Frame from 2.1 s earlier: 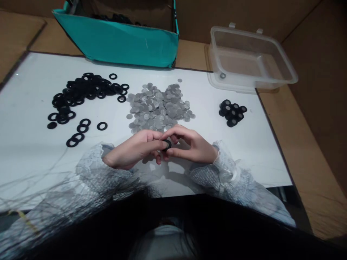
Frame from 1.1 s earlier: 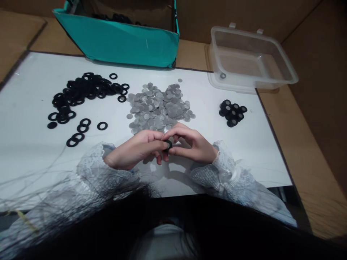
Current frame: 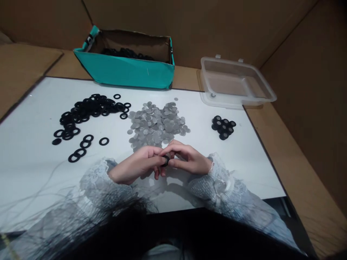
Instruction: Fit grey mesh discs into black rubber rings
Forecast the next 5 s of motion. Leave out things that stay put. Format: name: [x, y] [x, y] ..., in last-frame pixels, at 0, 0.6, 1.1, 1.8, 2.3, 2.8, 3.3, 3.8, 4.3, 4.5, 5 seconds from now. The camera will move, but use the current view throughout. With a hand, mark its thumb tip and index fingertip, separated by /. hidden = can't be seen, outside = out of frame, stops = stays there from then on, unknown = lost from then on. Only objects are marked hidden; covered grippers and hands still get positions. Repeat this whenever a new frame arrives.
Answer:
black rubber ring with grey mesh: [165, 160] [165, 162] [165, 162] [227, 135] [226, 132] [226, 135] stops
black rubber ring: hidden hidden hidden hidden hidden hidden hidden [165, 138] [172, 142] stops
left hand: [168, 163]/[167, 167] [171, 161]/[165, 168] [173, 161]/[165, 171] [162, 142]/[159, 144] [159, 140]/[156, 142] [90, 118]/[91, 119] [103, 113]/[104, 112] [159, 140]/[158, 139] [137, 126]/[136, 123] stops
right hand: [165, 166]/[160, 157] [162, 168]/[161, 160] [162, 167]/[159, 159] [227, 138]/[227, 133] [225, 134]/[226, 132] [183, 153]/[181, 154] [165, 149]/[163, 150] [168, 143]/[168, 139] [170, 143]/[173, 144] stops

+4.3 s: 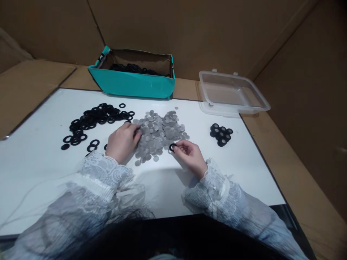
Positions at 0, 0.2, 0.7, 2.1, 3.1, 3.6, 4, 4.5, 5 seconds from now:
black rubber ring: [173, 147] [173, 148] [174, 147] [173, 147] [170, 152] [169, 155] stops
grey mesh disc: hidden hidden hidden [161, 151] [168, 154] [168, 157] stops
left hand: [140, 132]/[140, 129] [139, 133]/[140, 129] [141, 134]/[142, 130] [159, 149]/[160, 139] [169, 152]/[170, 152] [167, 154]/[166, 156] [166, 153]/[165, 154] [169, 156]/[167, 156] [170, 157]/[168, 157]
right hand: [171, 149]/[174, 150] [171, 148]/[174, 149] [172, 148]/[174, 148] [169, 148]/[174, 150] [166, 156]/[170, 156] [162, 162]/[170, 160] [164, 159]/[171, 158] [166, 158]/[170, 159] [164, 163]/[172, 162]

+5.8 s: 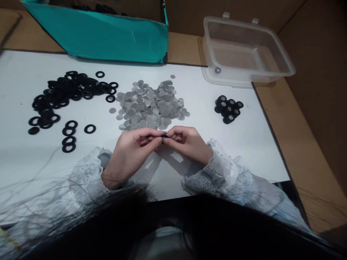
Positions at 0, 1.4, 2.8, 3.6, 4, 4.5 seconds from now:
left hand: [164, 140]/[164, 137] [165, 138]/[162, 137] [162, 137]/[160, 137] [161, 138]/[161, 138] [162, 137]/[160, 138] [167, 133]/[164, 134]
right hand: [160, 143]/[167, 142] [159, 140]/[167, 141] [161, 138]/[168, 139] [162, 138]/[170, 140] [161, 140]/[166, 136] [164, 138]/[163, 130]

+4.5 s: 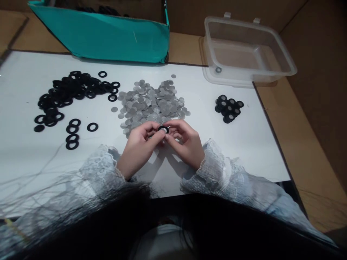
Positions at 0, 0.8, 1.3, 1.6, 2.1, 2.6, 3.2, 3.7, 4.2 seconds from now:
black rubber ring: [164, 130] [164, 137] [166, 139] [168, 142] [168, 146] [169, 154] [236, 114] [231, 114] [231, 115]
grey mesh disc: [164, 131] [164, 138] [166, 140] [168, 143] [168, 146] [169, 155] [236, 114] [231, 114] [231, 115]
left hand: [167, 132]/[164, 132] [171, 138]/[171, 142] [171, 140]/[168, 148] [171, 143]/[170, 149] [173, 146]/[170, 155] [174, 154]/[169, 162] [163, 127]/[161, 133] [156, 121]/[156, 128] [91, 95]/[85, 93]
right hand: [164, 136]/[163, 128] [164, 143]/[162, 134] [164, 145]/[163, 133] [164, 147]/[162, 136] [166, 154]/[163, 139] [170, 157]/[164, 151] [229, 117]/[230, 111] [230, 118]/[236, 111] [188, 133]/[186, 132]

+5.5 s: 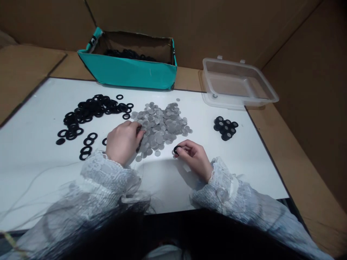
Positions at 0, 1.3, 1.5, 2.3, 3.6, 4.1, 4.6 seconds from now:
black rubber ring: [178, 149] [170, 148] [170, 149] [171, 149] [174, 150] stops
left hand: [143, 130]/[140, 129] [169, 148]/[170, 146] [171, 151]/[168, 153] [172, 151]/[169, 153] stops
right hand: [175, 149]/[177, 151] [165, 154]/[171, 153] [166, 155]/[171, 155] [169, 154]/[175, 154] stops

